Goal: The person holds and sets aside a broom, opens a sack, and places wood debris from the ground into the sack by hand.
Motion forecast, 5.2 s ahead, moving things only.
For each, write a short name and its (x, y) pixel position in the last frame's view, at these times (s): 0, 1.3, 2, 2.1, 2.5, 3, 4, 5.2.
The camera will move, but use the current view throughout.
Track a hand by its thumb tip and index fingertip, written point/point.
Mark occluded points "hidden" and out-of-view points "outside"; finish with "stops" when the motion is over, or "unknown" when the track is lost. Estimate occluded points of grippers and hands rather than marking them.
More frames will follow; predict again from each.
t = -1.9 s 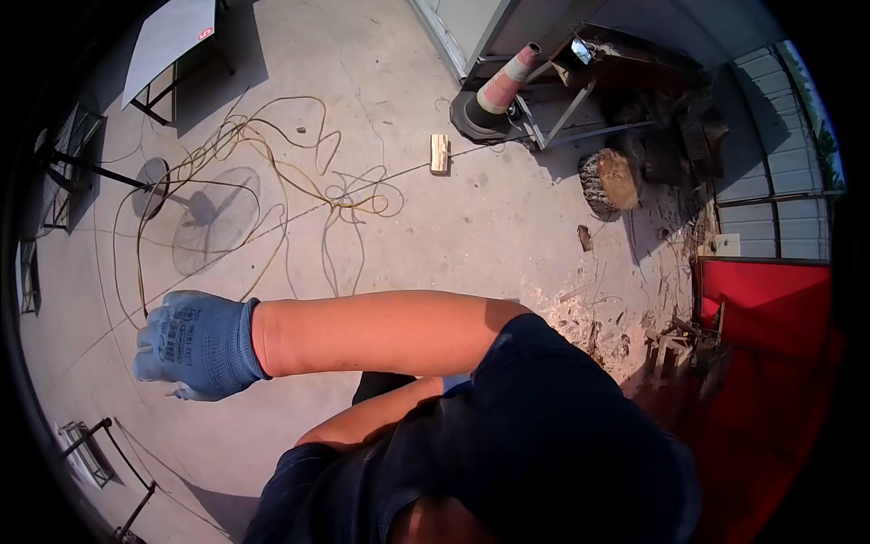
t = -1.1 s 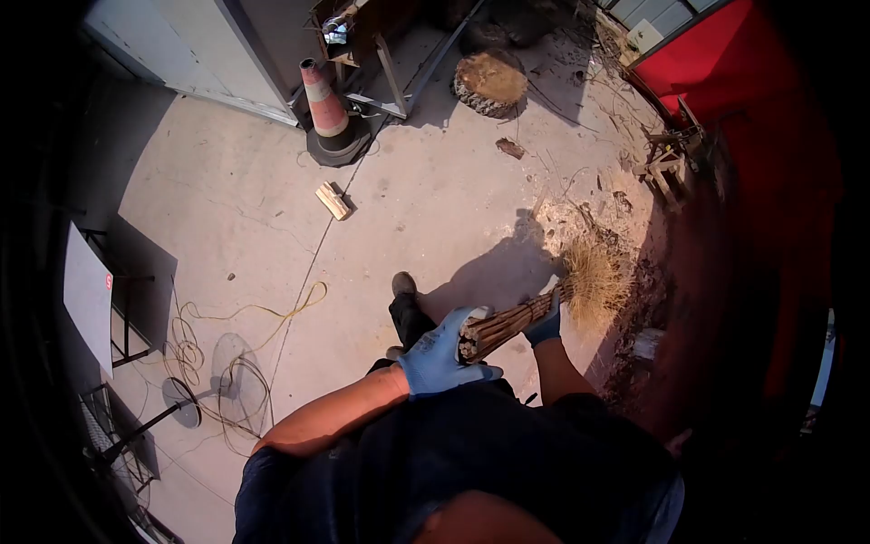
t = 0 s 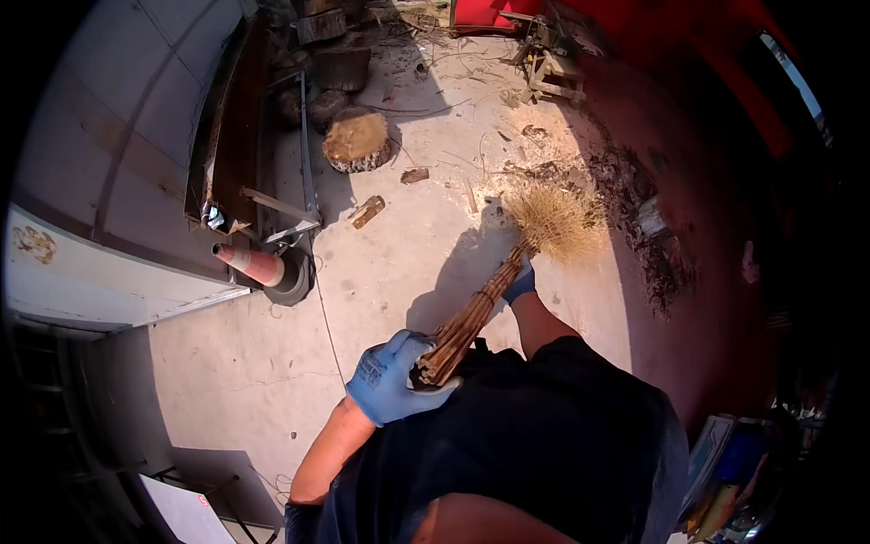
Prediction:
straw broom with bamboo handle: (500, 279) (578, 327) (590, 347) (591, 350) (616, 273) (592, 307) (603, 289) (714, 380)
left hand: (450, 385)/(432, 347) (584, 504)/(568, 500) unknown
right hand: (527, 251)/(514, 250) (540, 342)/(539, 345) unknown

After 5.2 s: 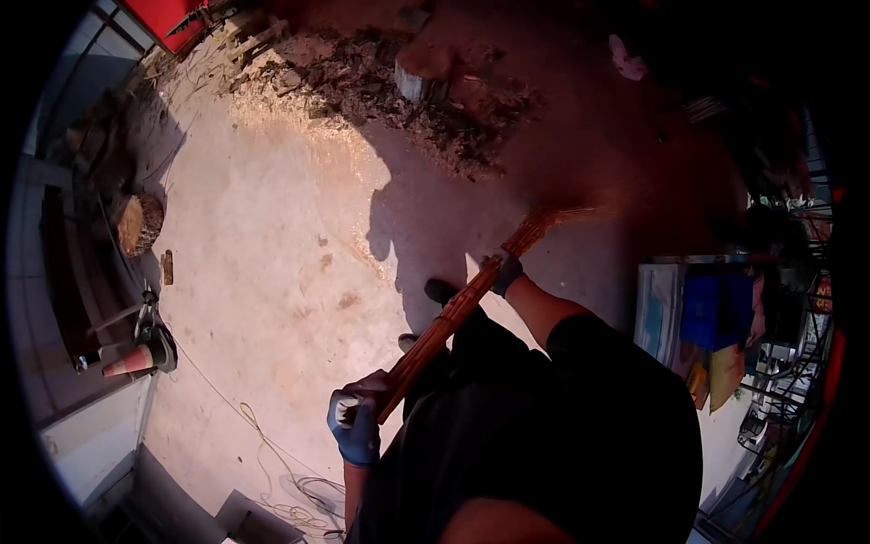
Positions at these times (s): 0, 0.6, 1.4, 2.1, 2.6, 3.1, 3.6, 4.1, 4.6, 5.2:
straw broom with bamboo handle: (478, 286) (327, 219) (268, 209) (277, 124) (345, 109) (376, 230) (329, 135) (287, 171) (325, 103) (570, 176)
left hand: (369, 399)/(365, 400) (336, 500)/(332, 499) (297, 433)/(292, 452) (286, 259)/(287, 269) (524, 306)/(526, 319) (691, 356)/(688, 370) (429, 157)/(438, 155) (516, 142)/(527, 140) (431, 84)/(437, 78) (750, 141)/(745, 140)
right hand: (492, 249)/(488, 253) (313, 224)/(310, 231) (278, 230)/(281, 239) (291, 149)/(292, 159) (341, 148)/(346, 162) (393, 285)/(400, 288) (325, 169)/(330, 172) (293, 215)/(298, 222) (323, 138)/(328, 143) (584, 209)/(587, 207)

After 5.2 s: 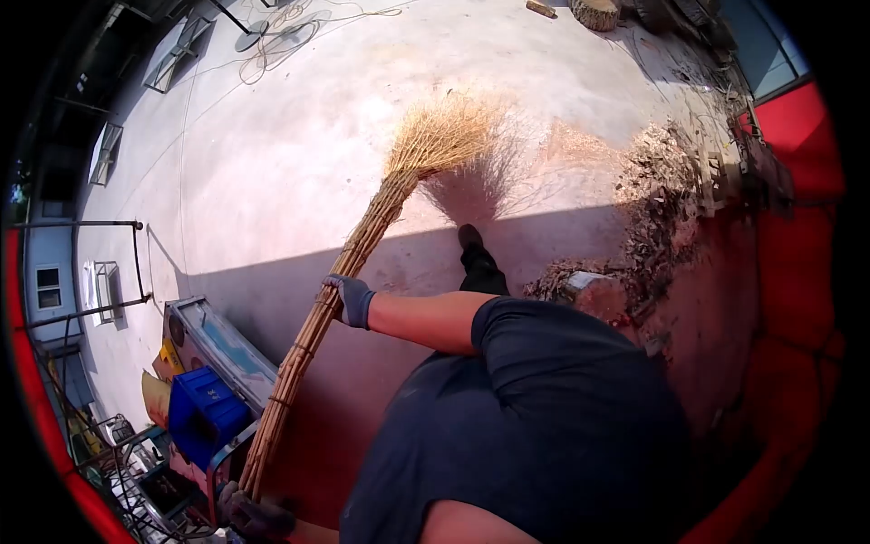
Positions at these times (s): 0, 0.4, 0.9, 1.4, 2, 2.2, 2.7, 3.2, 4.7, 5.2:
straw broom with bamboo handle: (351, 261) (371, 325) (431, 264) (258, 194) (170, 139) (155, 124) (208, 54) (208, 7) outside outside
left hand: (236, 495)/(245, 496) (247, 493)/(258, 495) (252, 343)/(245, 352) (139, 291)/(135, 289) (89, 251)/(94, 253) (78, 218)/(82, 220) (121, 90)/(123, 91) (125, 50)/(128, 53) outside unknown
right hand: (326, 277)/(327, 281) (368, 308)/(368, 316) (501, 222)/(490, 228) (333, 175)/(326, 183) (189, 155)/(189, 159) (166, 143)/(168, 147) (234, 70)/(234, 75) (221, 21)/(220, 24) outside unknown

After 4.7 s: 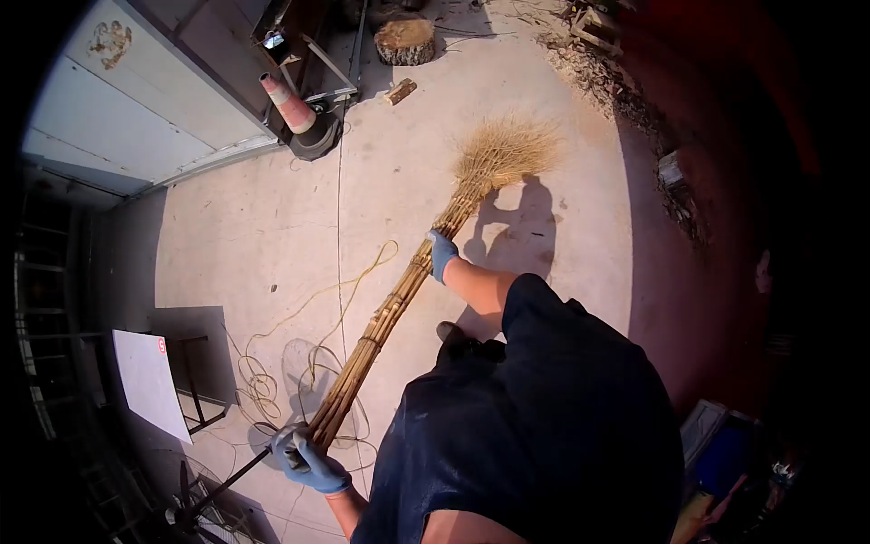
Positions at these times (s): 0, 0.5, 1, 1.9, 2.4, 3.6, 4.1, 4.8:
straw broom with bamboo handle: (435, 245) (518, 220) (589, 199) (662, 160) (682, 328) (639, 489) (662, 449) (696, 438)

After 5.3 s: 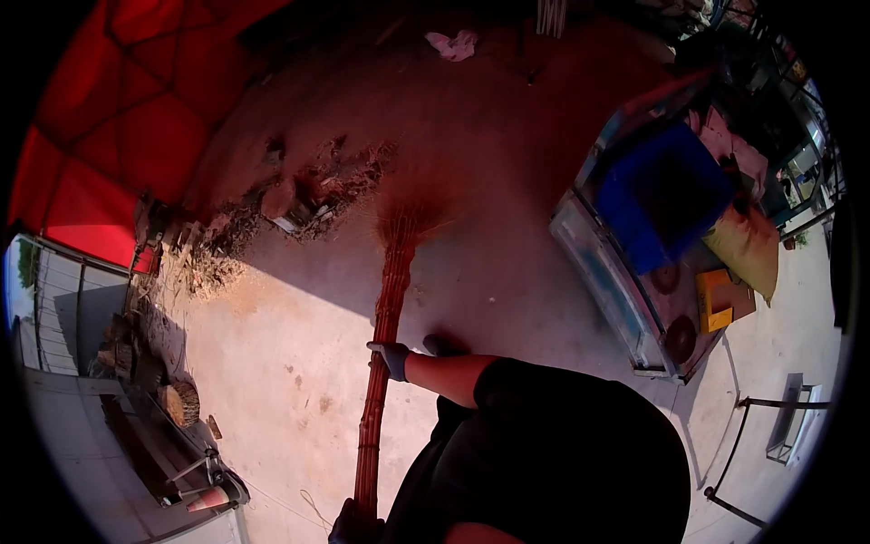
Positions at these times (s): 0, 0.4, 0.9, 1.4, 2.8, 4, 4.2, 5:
straw broom with bamboo handle: (387, 320) (437, 211) (441, 130) (412, 63) (468, 27) (357, 40) (332, 31) (350, 10)
left hand: (378, 522)/(352, 505) (328, 358)/(317, 327) (347, 176)/(338, 168) (276, 85)/(269, 82) outside outside outside outside
right hand: (368, 344)/(374, 350) (428, 223)/(425, 234) (421, 162)/(420, 170) (385, 74)/(384, 79) (450, 49)/(452, 54) (360, 79)/(363, 84) (334, 51)/(339, 53) (355, 53)/(360, 52)

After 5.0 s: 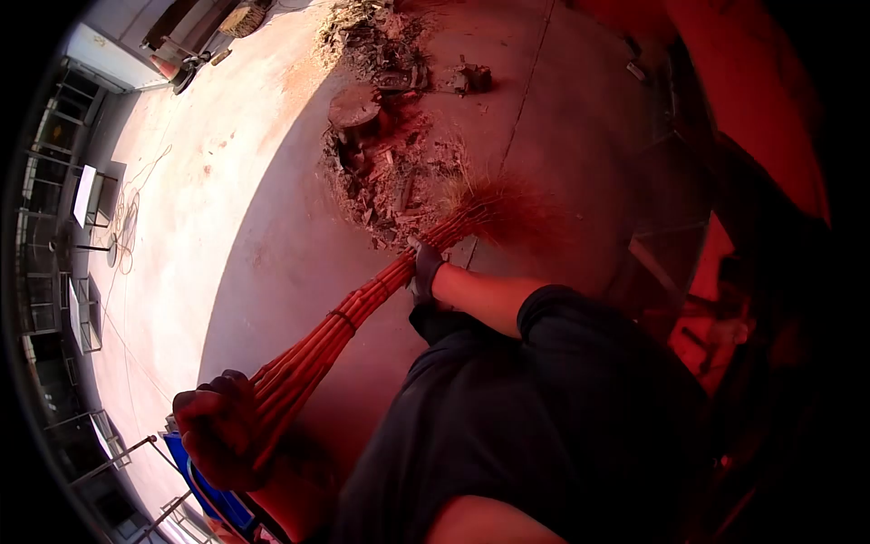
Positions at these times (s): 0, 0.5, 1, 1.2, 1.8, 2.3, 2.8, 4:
straw broom with bamboo handle: (415, 261) (405, 270) (389, 151) (426, 155) (474, 32) (440, 21) (447, 22) (424, 22)
left hand: (199, 426)/(229, 409) (302, 520)/(306, 512) (175, 230)/(193, 208) (182, 83)/(199, 71) (213, 140)/(216, 144) (207, 214)/(204, 217) (186, 152)/(190, 155) (222, 254)/(221, 257)
right hand: (413, 238)/(411, 249) (391, 257)/(394, 269) (422, 157)/(414, 168) (441, 126)/(429, 130) (491, 11)/(483, 10) outside (459, 6)/(456, 2) (427, 21)/(423, 19)

